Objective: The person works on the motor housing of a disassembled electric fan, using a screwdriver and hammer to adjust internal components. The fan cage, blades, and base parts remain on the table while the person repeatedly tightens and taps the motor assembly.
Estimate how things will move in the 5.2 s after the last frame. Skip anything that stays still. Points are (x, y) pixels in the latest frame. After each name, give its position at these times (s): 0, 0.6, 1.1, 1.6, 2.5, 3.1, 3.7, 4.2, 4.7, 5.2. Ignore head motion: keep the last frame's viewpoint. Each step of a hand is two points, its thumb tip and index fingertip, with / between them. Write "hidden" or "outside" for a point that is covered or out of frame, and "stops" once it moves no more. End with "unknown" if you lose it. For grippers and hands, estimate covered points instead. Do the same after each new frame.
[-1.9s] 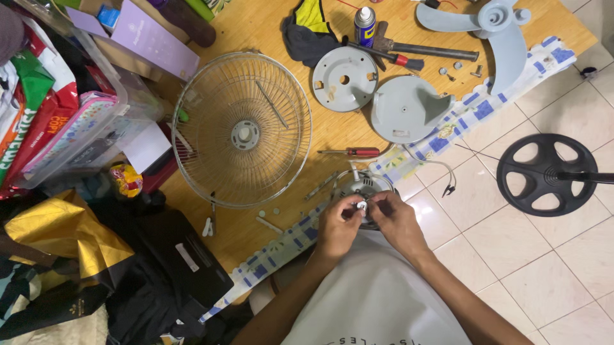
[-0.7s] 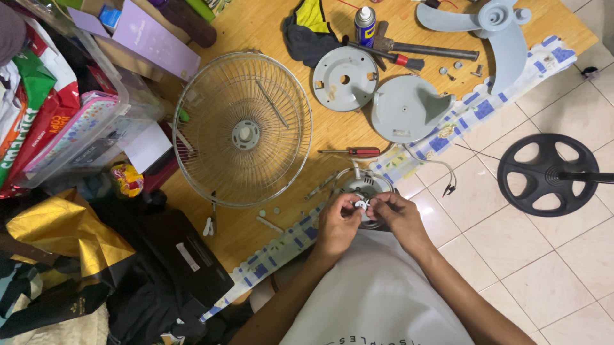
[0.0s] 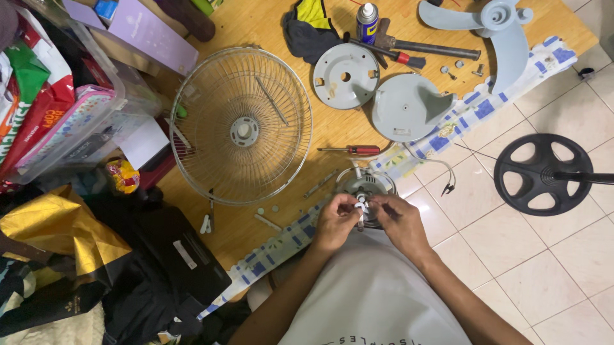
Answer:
left hand: (360, 211)/(357, 204) (359, 213)/(362, 190) (361, 212)/(358, 193) (359, 209)/(355, 190) (359, 211)/(359, 187) (359, 211)/(360, 188) (357, 213)/(360, 188) (359, 213)/(361, 189) (357, 215)/(352, 191) (362, 213)/(359, 201)
right hand: (375, 207)/(374, 200) (371, 214)/(372, 199) (389, 200)/(380, 198) (385, 197)/(377, 197) (368, 210)/(373, 203) (369, 212)/(369, 197) (370, 211)/(369, 196) (374, 209)/(374, 191) (366, 219)/(368, 188) (366, 219)/(367, 189)

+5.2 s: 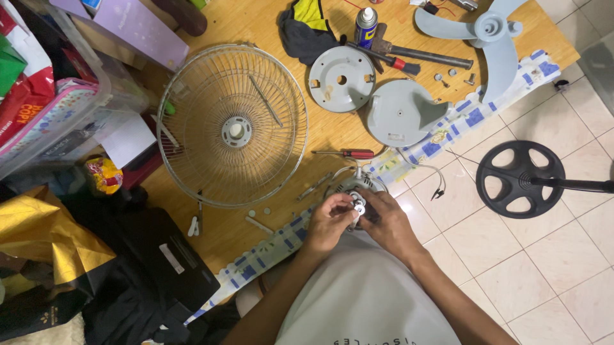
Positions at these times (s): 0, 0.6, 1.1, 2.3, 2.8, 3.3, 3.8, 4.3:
right hand: (360, 219)/(361, 189) (360, 219)/(358, 188) (358, 218)/(358, 189) (359, 217)/(358, 188) (364, 204)/(360, 192) stops

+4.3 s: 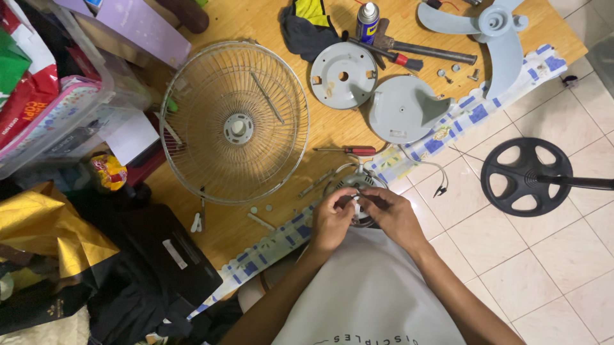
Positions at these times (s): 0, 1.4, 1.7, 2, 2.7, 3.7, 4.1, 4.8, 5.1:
gray fan motor housing: (361, 197) (361, 196) (362, 195) (362, 197) (350, 193) (338, 181) (349, 188) stops
small white plastic cam with metal link: (356, 200) (357, 200) (358, 199) (358, 200) (350, 196) (342, 187) (356, 197) stops
left hand: (354, 203)/(355, 192) (356, 204)/(358, 192) (356, 204)/(357, 192) (357, 205)/(357, 193) (353, 202)/(349, 191) (344, 191)/(339, 180) (355, 197)/(353, 187) (356, 198)/(357, 190) (364, 205)/(358, 191)
right hand: (364, 204)/(365, 193) (366, 203)/(366, 194) (368, 203)/(368, 192) (368, 205)/(368, 194) (364, 153)/(361, 148) (320, 115)/(321, 110) (368, 202)/(365, 196) stops

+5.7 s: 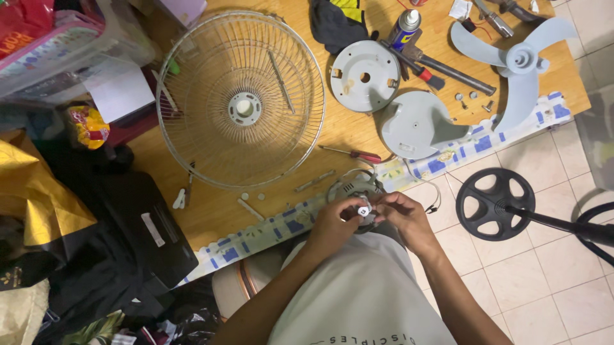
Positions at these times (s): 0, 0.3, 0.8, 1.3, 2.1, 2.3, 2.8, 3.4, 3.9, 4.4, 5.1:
right hand: (382, 208)/(379, 206) (382, 207)/(382, 204) (372, 215)/(371, 207) (369, 216)/(372, 210) (370, 213)/(367, 212) (368, 214)/(369, 212) (380, 213)/(372, 208) (371, 219)/(368, 212) stops

